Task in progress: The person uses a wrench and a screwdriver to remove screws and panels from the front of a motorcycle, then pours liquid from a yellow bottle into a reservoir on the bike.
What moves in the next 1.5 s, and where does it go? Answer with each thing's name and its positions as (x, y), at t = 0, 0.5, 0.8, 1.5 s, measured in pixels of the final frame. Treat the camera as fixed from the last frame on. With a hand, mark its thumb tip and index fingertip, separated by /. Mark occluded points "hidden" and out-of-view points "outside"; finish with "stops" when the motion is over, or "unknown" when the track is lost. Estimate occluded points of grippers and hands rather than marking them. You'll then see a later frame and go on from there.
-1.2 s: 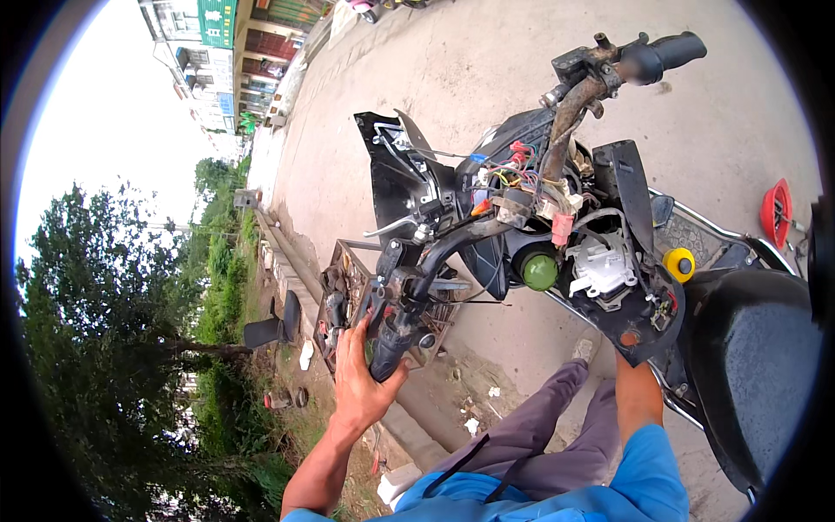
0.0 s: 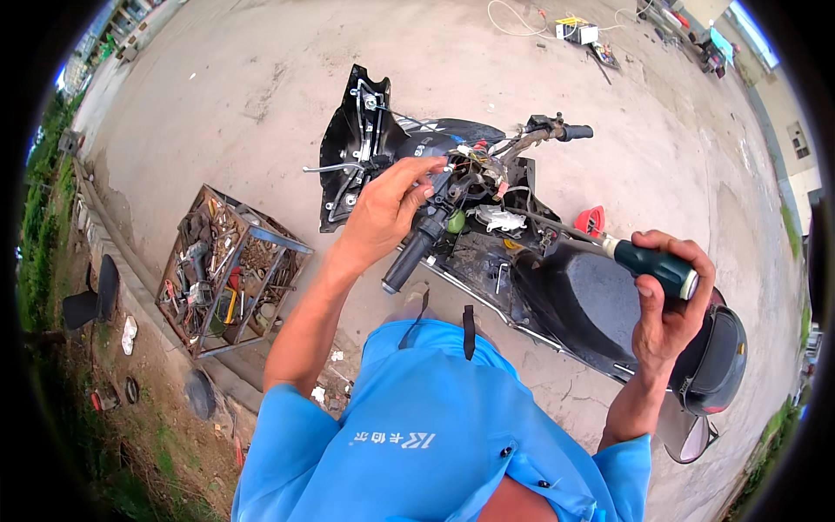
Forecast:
screwdriver with dark green handle: (629, 256) (507, 131) (499, 121) (455, 107)
left hand: (425, 187)/(433, 160) (446, 186)/(452, 177) (447, 182)/(452, 174) (449, 176)/(456, 170)
right hand: (637, 283)/(669, 241) (477, 125)/(495, 73) (465, 116)/(481, 64) (444, 134)/(427, 53)

